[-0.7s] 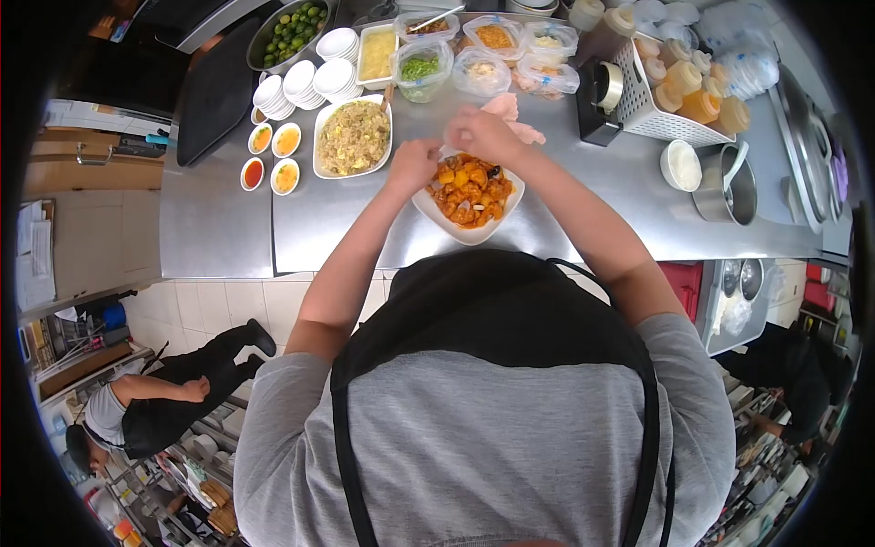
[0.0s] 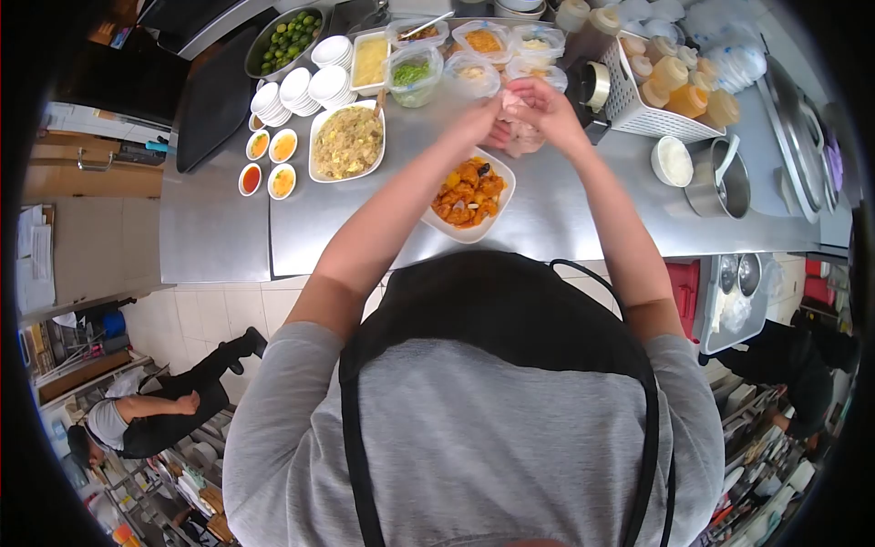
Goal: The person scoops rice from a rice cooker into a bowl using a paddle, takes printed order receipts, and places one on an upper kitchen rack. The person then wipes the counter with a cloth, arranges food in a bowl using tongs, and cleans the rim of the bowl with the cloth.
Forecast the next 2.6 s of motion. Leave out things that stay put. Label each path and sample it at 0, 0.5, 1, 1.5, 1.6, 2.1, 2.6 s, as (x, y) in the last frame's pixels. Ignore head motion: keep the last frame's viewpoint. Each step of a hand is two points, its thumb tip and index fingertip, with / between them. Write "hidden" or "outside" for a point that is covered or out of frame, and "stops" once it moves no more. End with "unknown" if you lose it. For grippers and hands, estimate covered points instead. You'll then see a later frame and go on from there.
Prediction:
white square bowl of orange stir-fry: (468, 194) (462, 190) (462, 192) (461, 189) (456, 186) (422, 204) (424, 205)
pink cloth: (517, 126) (528, 139) (528, 147) (532, 172) (539, 183) (509, 72) (531, 78)
left hand: (502, 96)/(505, 108) (451, 140)/(455, 128) (439, 146)/(446, 138) (426, 152)/(433, 140) (414, 158)/(420, 144) (375, 194)/(376, 183) (379, 198)/(393, 185)
right hand: (514, 102)/(514, 84) (494, 142)/(493, 134) (514, 157)/(519, 156) (528, 165)/(528, 166) (528, 155)/(525, 156) (504, 137)/(510, 106) (667, 265)/(679, 262)

